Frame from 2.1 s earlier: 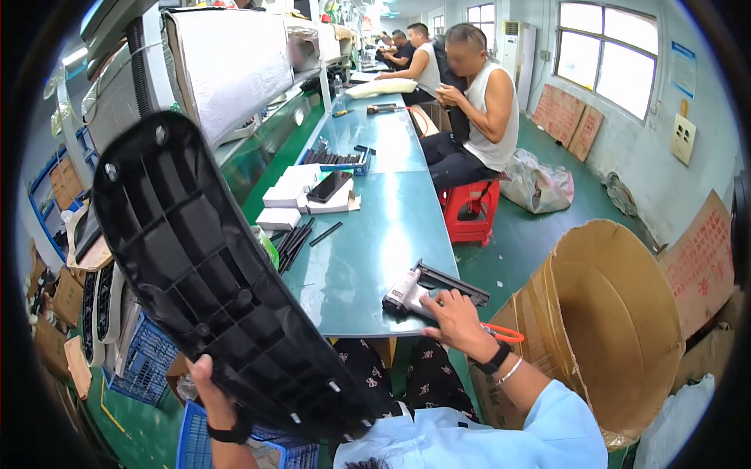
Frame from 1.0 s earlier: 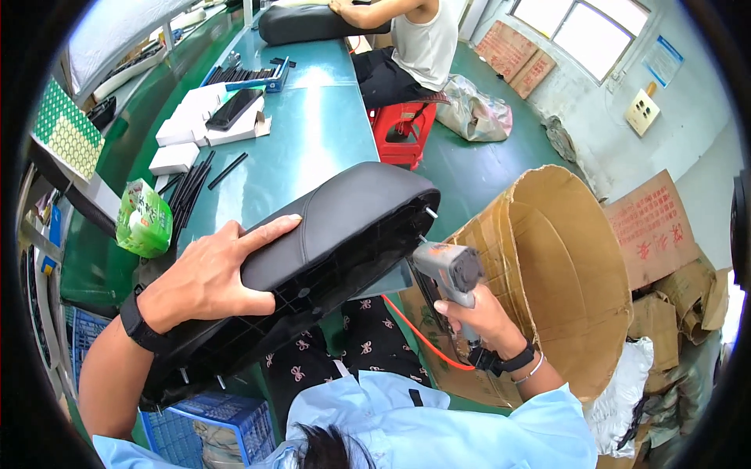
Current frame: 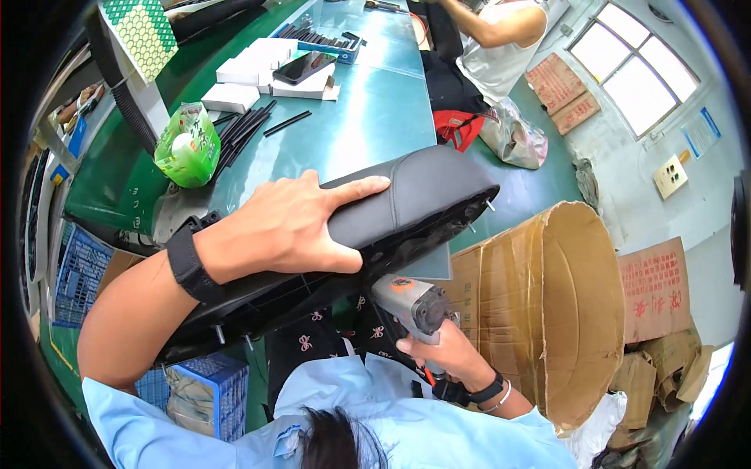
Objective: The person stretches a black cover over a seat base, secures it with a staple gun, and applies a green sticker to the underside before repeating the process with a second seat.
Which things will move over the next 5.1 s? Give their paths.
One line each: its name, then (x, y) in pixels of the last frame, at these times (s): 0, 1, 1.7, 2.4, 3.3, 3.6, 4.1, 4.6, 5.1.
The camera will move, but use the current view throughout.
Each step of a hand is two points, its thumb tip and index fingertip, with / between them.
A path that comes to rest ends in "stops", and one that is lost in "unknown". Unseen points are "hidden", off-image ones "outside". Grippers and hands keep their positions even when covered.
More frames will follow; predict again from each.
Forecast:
black padded seat: (334, 252) (304, 276) (372, 212) (375, 220) (379, 127) (392, 133) (384, 139) (339, 141) (216, 213)
silver pneumatic staple gun: (408, 311) (344, 356) (437, 320) (399, 333) (450, 339) (434, 333) (423, 322) (422, 328) (444, 305)
left hand: (346, 259)/(377, 183) (368, 244)/(380, 169) (434, 142)/(418, 97) (448, 149)/(442, 103) (373, 19)/outside (415, 8)/outside (412, 2)/outside (243, 19)/outside (138, 285)/(130, 250)
right hand: (403, 347)/(403, 328) (341, 395)/(337, 355) (428, 355)/(431, 346) (395, 379)/(388, 344) (443, 371)/(442, 333) (434, 356)/(435, 317) (415, 359)/(415, 341) (418, 355)/(401, 344) (447, 322)/(425, 316)

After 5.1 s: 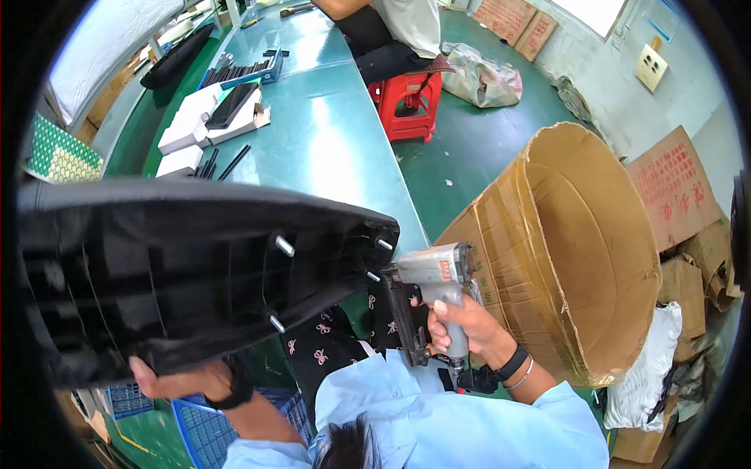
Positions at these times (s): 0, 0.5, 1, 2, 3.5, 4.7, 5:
black padded seat: (188, 276) (208, 305) (215, 314) (237, 308) (269, 285) (279, 283) (281, 282)
silver pneumatic staple gun: (429, 287) (429, 304) (398, 314) (393, 282) (361, 328) (356, 356) (349, 371)
left hand: (146, 357)/(135, 331) (173, 381)/(175, 359) (191, 392)/(185, 369) (157, 436)/(145, 418) (231, 400)/(219, 383) (274, 378)/(243, 379) (291, 379)/(250, 377)
right hand: (435, 306)/(416, 304) (430, 337)/(413, 320) (403, 346)/(385, 333) (389, 323)/(393, 300) (367, 366)/(369, 348) (361, 400)/(363, 378) (354, 415)/(357, 396)

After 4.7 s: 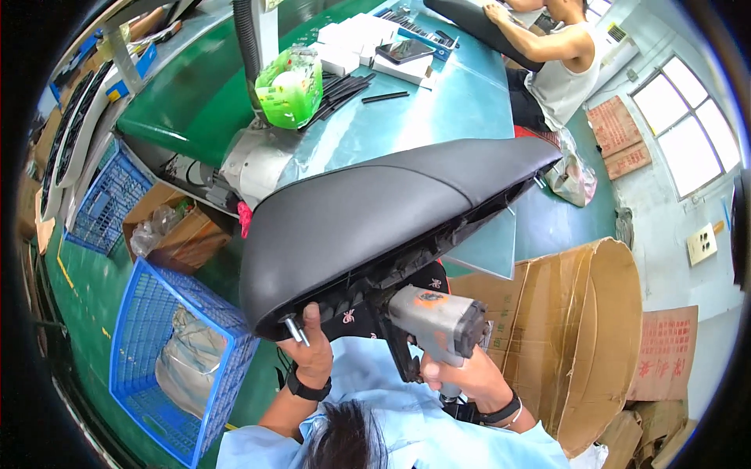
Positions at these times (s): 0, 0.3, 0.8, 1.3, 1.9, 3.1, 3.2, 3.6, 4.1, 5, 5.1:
black padded seat: (381, 223) (388, 222) (390, 228) (406, 220) (493, 134) (509, 141) (508, 138) (477, 126) (374, 122) (309, 89) (329, 93)
silver pneumatic staple gun: (432, 325) (417, 337) (446, 327) (460, 297) (518, 328) (480, 302) (480, 302) (474, 314) (471, 316) (509, 238) (502, 232)
left hand: (310, 307)/(271, 290) (329, 318)/(280, 292) (271, 344)/(238, 247) (445, 214)/(442, 130) (466, 75)/(458, 30) (489, 98)/(468, 30) (480, 100)/(456, 26) (425, 103)/(378, 31) (312, 183)/(272, 133) (232, 234)/(252, 179) (250, 226)/(259, 165)
right hand: (420, 368)/(416, 350) (405, 380)/(401, 365) (435, 367)/(430, 335) (447, 332)/(441, 305) (485, 360)/(497, 329) (467, 333)/(462, 317) (467, 334)/(460, 318) (464, 347)/(455, 330) (458, 348)/(447, 331) (497, 260)/(524, 223) (489, 255)/(514, 218)

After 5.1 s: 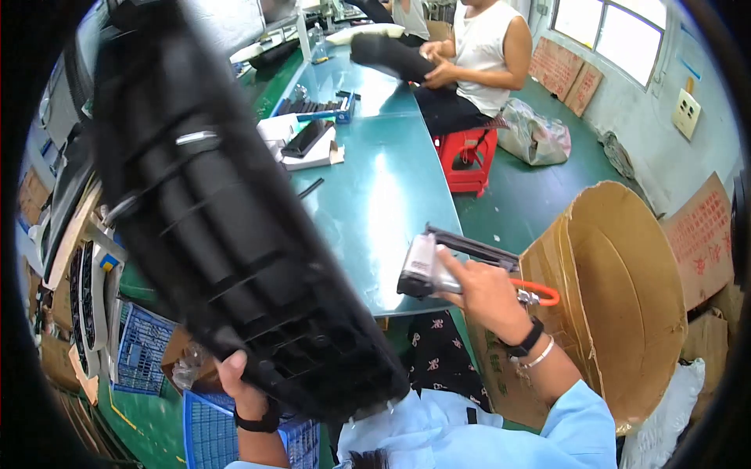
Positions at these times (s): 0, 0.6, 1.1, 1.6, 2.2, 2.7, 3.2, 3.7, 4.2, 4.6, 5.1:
black padded seat: (235, 240) (319, 281) (319, 291) (319, 291) (319, 291) (319, 291) (319, 291) (319, 291) (315, 308) (314, 307) (335, 288)
silver pneumatic staple gun: (446, 267) (417, 265) (409, 270) stops
small round green sticker: hidden hidden hidden hidden hidden (204, 142) (221, 209) (248, 280) (283, 346) (284, 345) (287, 372)
left hand: (225, 356)/(219, 309) (275, 262)/(279, 246) (170, 173)/(164, 170) (201, 150)/(199, 149) (199, 152)/(199, 143) (199, 153)/(202, 147) (153, 261)/(169, 252) (200, 363)/(209, 358) (236, 408)/(249, 385) (254, 404)/(268, 379) (268, 426)/(272, 394)
right hand: (442, 295)/(449, 250) (423, 314)/(409, 282) (247, 199)/(254, 177) (214, 126)/(215, 121) (209, 141)/(211, 140) (209, 142)/(213, 139) (293, 314)/(291, 307) (297, 359)/(296, 350) (317, 347)/(287, 346) (355, 258)/(339, 242) (402, 267)/(399, 248)

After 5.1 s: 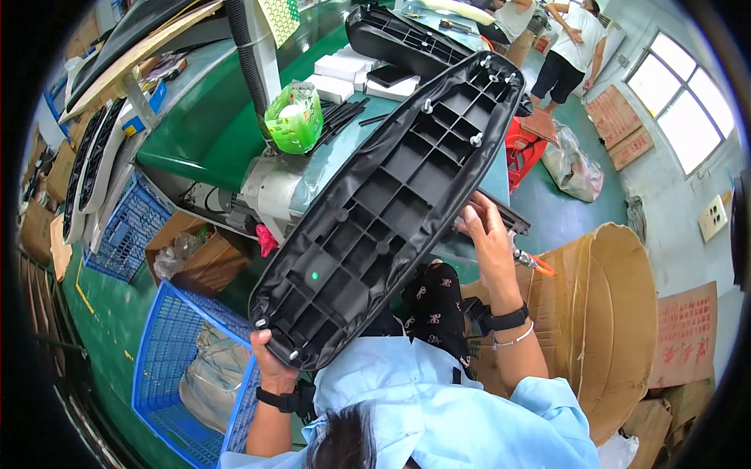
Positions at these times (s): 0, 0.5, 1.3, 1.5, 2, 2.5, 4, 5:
black padded seat: (387, 211) (202, 269) (213, 119) (363, 50) stops
black padded seat: (413, 45) (413, 45) (413, 45) (413, 45) (413, 45) (436, 51) (372, 134) (319, 327)
left hand: (264, 334)/(276, 301) (175, 416)/(166, 418) (156, 200)/(173, 197) (243, 196)/(224, 188) (382, 219)/(372, 202) (388, 218)/(377, 201) (317, 229)/(371, 200) (304, 222)/(378, 256)
right hand: (469, 209)/(466, 194) (260, 305)/(264, 250) (480, 256)/(489, 231) (466, 248)/(470, 222) (552, 218)/(540, 183) (459, 88)/(461, 77) (533, 393)/(586, 350) (409, 375)/(409, 368)

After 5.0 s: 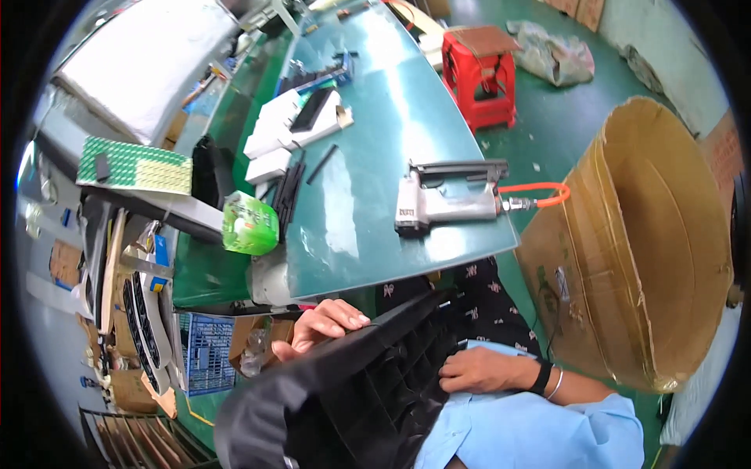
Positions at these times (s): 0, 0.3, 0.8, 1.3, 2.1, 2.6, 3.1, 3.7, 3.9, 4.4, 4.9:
black padded seat: (340, 393) (341, 384) (341, 370) (331, 358) (330, 363) (315, 384) (313, 375) (283, 396) (273, 391) (292, 354) (273, 330)
left hand: (272, 337)/(343, 332) (352, 319)/(370, 324) (351, 314)/(404, 318) (353, 313)/(384, 317) (357, 311)/(382, 328) (358, 319)/(368, 340) (349, 314)/(375, 334) (310, 321)/(334, 344) (309, 269)/(337, 302) (328, 284)/(353, 303) (267, 280)/(310, 300)
right hand: (455, 391)/(452, 385) (396, 385)/(412, 357) (420, 356)/(432, 343) (392, 364)/(400, 354) (398, 367)/(410, 362) (358, 349)/(366, 336) (374, 372)/(385, 362) (305, 376)/(319, 346) (319, 368)/(284, 343) (348, 356)/(344, 342) (333, 334)/(319, 311)

